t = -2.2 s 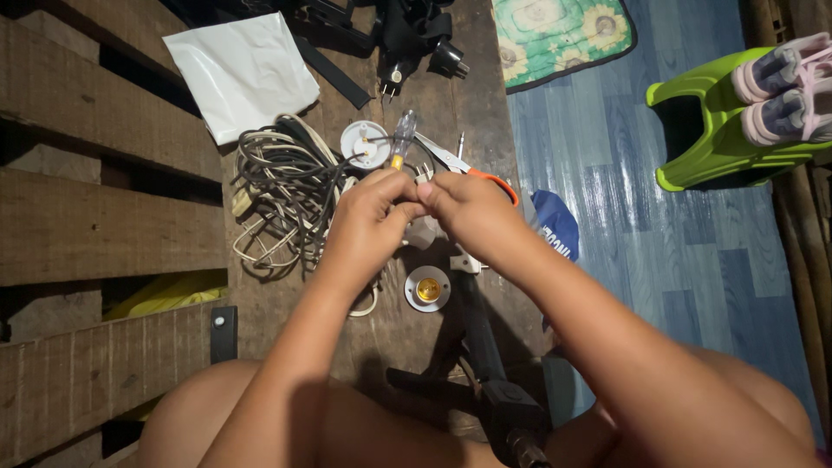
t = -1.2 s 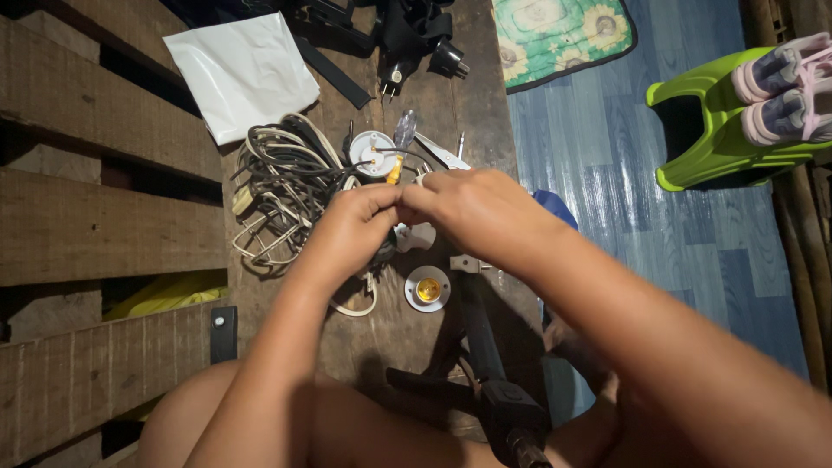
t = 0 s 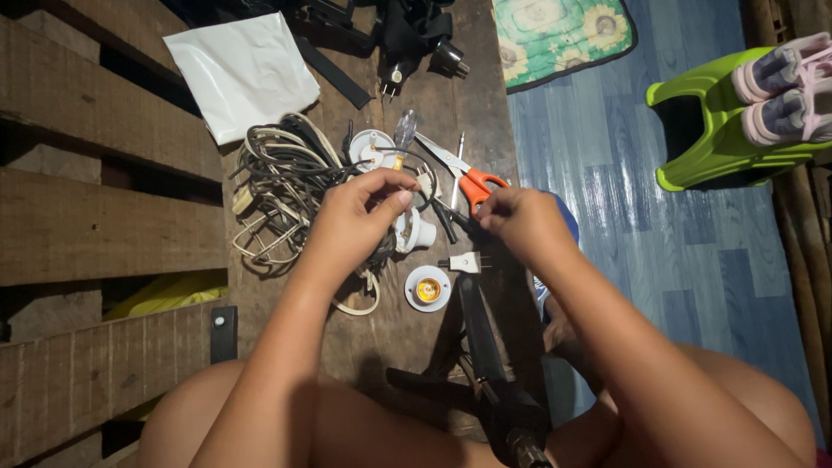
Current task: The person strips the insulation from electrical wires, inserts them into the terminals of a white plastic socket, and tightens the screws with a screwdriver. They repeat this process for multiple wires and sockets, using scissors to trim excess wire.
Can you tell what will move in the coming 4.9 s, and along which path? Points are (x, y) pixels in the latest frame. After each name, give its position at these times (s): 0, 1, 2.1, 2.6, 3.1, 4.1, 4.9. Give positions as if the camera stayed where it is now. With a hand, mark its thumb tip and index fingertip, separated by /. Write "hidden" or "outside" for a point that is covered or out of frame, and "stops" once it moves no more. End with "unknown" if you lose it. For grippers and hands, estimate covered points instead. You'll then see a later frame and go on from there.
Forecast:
black electrical wire: (408, 190) (420, 202) (413, 211) (431, 215) (422, 220) (386, 218) (397, 221)
left hand: (410, 199)/(412, 185) (415, 210)/(415, 201) (411, 219)/(415, 208) (420, 219)/(419, 215) (420, 223)/(416, 216) (381, 225)/(380, 215) (394, 226)/(393, 213)
right hand: (483, 226)/(483, 215) (430, 201)/(431, 196) (446, 237)/(419, 219) (437, 215)/(439, 225) (454, 243)/(427, 226) (438, 257)/(438, 239) (434, 235)/(439, 234)

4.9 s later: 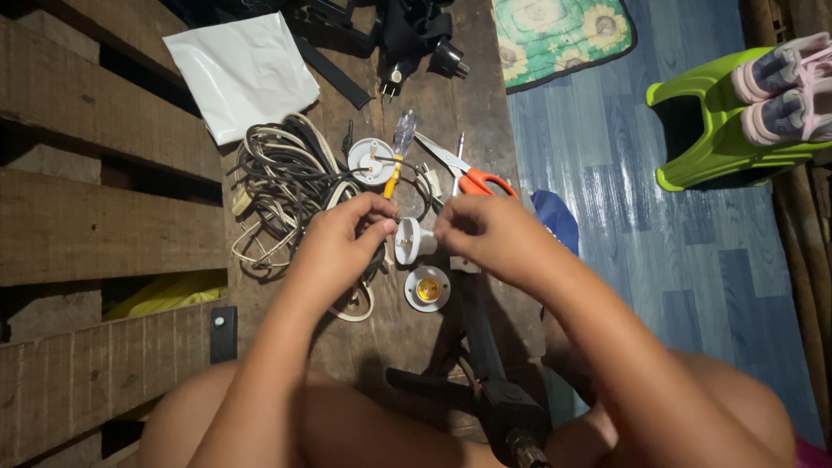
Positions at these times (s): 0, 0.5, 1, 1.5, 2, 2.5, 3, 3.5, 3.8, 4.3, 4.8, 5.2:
white plastic bulb socket: (413, 241) (430, 243) (441, 218) (443, 199) (435, 205) (437, 199) (443, 194) (434, 202) stops
black electrical wire: (397, 221) (400, 215) (404, 208) (408, 202) (419, 213) (419, 216) (408, 213) stops
left hand: (393, 226)/(393, 214) (424, 249)/(426, 249) (427, 230)/(430, 222) (407, 211)/(412, 204) (409, 217)/(416, 209) (412, 219)/(415, 213) (401, 216)/(401, 209) (403, 211)/(396, 201) (406, 234)/(405, 218) (401, 227)/(398, 217) stops
right hand: (433, 235)/(438, 235) (510, 222)/(510, 193) (492, 224)/(509, 175) (440, 227)/(448, 180) (435, 239)/(443, 196) (441, 235)/(446, 189) (453, 232)/(453, 169) (447, 239)/(433, 175) (450, 239)/(440, 175) (444, 240)/(431, 177) (447, 240)/(434, 177) (451, 238)/(437, 176)

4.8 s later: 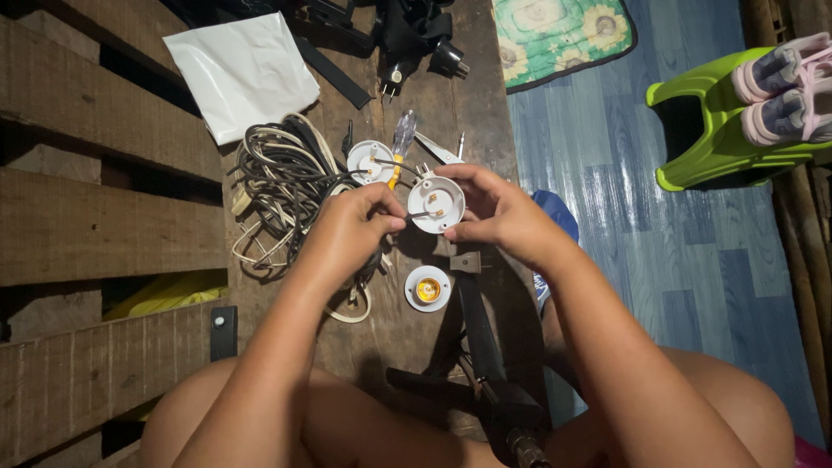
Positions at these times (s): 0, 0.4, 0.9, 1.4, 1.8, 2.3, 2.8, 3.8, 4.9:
white plastic bulb socket: (435, 204) (438, 204) (435, 202) (432, 205) (429, 198) (418, 198) (444, 196) (429, 206) (429, 206)
black electrical wire: (410, 216) (412, 216) (410, 215) (412, 220) (412, 213) (405, 208) (398, 199) (407, 195) (406, 199)
left hand: (400, 224)/(397, 216) (402, 222)/(399, 214) (401, 222)/(398, 214) (402, 227)/(401, 210) (406, 222)/(411, 206) (403, 212)/(401, 200) (397, 209)/(400, 193) stops
right hand: (447, 240)/(434, 176) (451, 238)/(437, 176) (446, 237)/(434, 174) (444, 234)/(432, 176) (439, 226)/(434, 175) (422, 228)/(418, 174) (443, 224)/(438, 176) (423, 196)/(429, 189) (419, 200)/(423, 192)

